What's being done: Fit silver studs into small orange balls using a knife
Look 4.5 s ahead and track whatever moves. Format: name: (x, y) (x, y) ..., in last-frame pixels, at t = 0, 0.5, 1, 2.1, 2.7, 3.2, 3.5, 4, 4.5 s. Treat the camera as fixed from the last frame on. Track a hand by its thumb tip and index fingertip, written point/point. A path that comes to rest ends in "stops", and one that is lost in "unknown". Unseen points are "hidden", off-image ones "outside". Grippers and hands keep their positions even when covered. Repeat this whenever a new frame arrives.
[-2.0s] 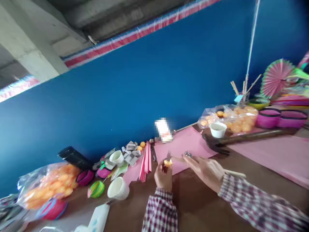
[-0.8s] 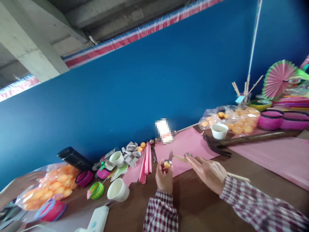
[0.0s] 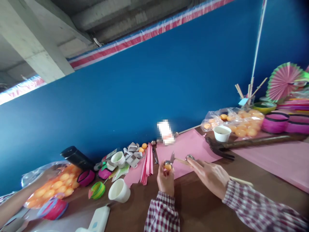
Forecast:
small orange ball with silver studs: (168, 166) (169, 166) (169, 166) (170, 166) (173, 166) (175, 164) (176, 164) (177, 166) (179, 167)
small hammer with light wooden handle: (184, 162) (183, 165) (184, 162) (199, 150) stops
left hand: (173, 168)/(165, 160) (173, 168)/(167, 162) (173, 168)/(167, 161) (175, 168)/(168, 163) (177, 169)/(171, 161) (176, 168)/(172, 161) (177, 168)/(173, 162) (179, 169)/(175, 162) (182, 171)/(177, 162)
right hand: (195, 167)/(188, 157) (194, 168)/(187, 159) (194, 167)/(187, 157) (209, 154)/(201, 147) (196, 159)/(193, 160) (196, 158)/(196, 160) (198, 158)/(193, 152) (191, 164)/(192, 167) (188, 167)/(190, 170)

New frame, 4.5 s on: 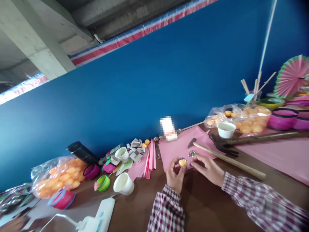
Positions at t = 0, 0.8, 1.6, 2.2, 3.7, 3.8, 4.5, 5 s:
small orange ball with silver studs: (182, 162) (184, 163) (186, 165) stops
left hand: (185, 166)/(180, 158) (188, 166)/(182, 159) (191, 170)/(185, 161) (190, 171)/(185, 162) (189, 171)/(186, 163) stops
right hand: (191, 162)/(193, 165) (191, 163)/(192, 165) (190, 165)/(191, 168) (191, 166)/(191, 168) (190, 167)/(191, 166) (191, 168)/(189, 162) stops

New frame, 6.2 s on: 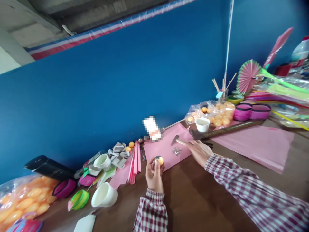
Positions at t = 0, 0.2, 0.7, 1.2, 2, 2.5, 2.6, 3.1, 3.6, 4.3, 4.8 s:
small hammer with light wooden handle: (184, 144) (183, 144) (172, 149) (170, 151) (170, 150) (169, 153) stops
left hand: (157, 161)/(155, 158) (163, 164)/(155, 157) (161, 163)/(155, 156) (160, 162)/(155, 156) (156, 162)/(156, 156) (155, 161)/(156, 158) (154, 161)/(156, 159) (160, 163)/(152, 157) (159, 162)/(152, 157) (159, 164)/(153, 158) (158, 166)/(154, 157)
right hand: (194, 146)/(181, 138) (193, 147)/(181, 140) (181, 153)/(176, 147) (180, 156)/(173, 149) (181, 154)/(175, 146) (180, 156)/(173, 148) (180, 155)/(174, 148) (180, 156)/(174, 148) (179, 159)/(172, 151) (180, 157)/(173, 149) (180, 157)/(173, 150)

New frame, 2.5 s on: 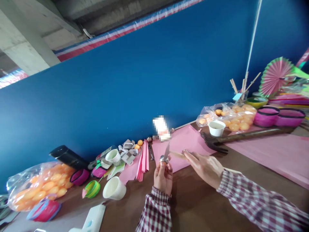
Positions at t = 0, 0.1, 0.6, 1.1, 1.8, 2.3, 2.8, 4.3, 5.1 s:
small orange ball with silver studs: (164, 160) (163, 160) (165, 161) (163, 162) (164, 162) (165, 164) (169, 164) (175, 162) (177, 163)
small hammer with light wooden handle: (180, 155) (180, 154) (180, 154) (179, 158) (180, 154) (179, 155) (192, 145) (194, 147) (194, 147)
left hand: (165, 162)/(165, 159) (164, 162)/(165, 160) (170, 164)/(161, 157) (168, 163)/(161, 158) (168, 165)/(162, 158) (167, 167)/(163, 158) (174, 166)/(167, 159) (176, 166)/(172, 158) (181, 167)/(175, 159)
right hand: (191, 159)/(184, 150) (192, 159)/(185, 150) (191, 160)/(184, 151) (190, 162)/(183, 153) (191, 160)/(184, 151) (191, 160)/(184, 152) (203, 149)/(194, 143) (186, 160)/(186, 162) (183, 165)/(184, 166)

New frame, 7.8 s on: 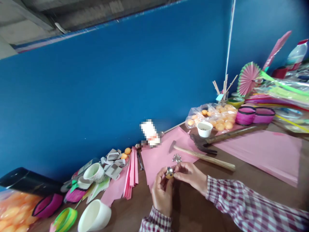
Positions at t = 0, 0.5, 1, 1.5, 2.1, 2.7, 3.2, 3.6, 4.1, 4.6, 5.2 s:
left hand: (173, 177)/(167, 169) (172, 179)/(167, 169) (171, 179)/(166, 170) (172, 179)/(167, 170) (170, 176)/(166, 170) (163, 174)/(160, 167) (169, 176)/(163, 165) (171, 177)/(165, 168) (171, 176)/(164, 166) (172, 176)/(166, 167) (175, 178)/(169, 168)
right hand: (175, 174)/(177, 174) (174, 173)/(178, 173) (174, 172)/(177, 172) (173, 172)/(176, 172) (174, 175)/(175, 175) (183, 159)/(179, 160) (181, 160)/(181, 163) (183, 160)/(182, 163) (181, 162)/(181, 165) (176, 173)/(176, 171) (175, 174)/(176, 176)

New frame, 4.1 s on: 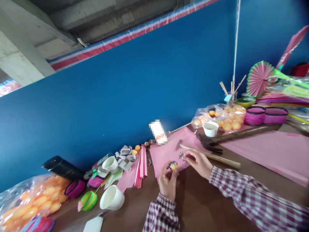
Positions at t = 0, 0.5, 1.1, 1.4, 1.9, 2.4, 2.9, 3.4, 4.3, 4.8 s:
right hand: (185, 157)/(186, 160) (180, 166)/(181, 165) (180, 167)/(181, 169) (180, 167)/(181, 169) (180, 167)/(181, 170) (180, 167)/(181, 171) (180, 168)/(182, 171) (180, 168)/(180, 164) (179, 165)/(176, 161) (179, 171)/(174, 161)

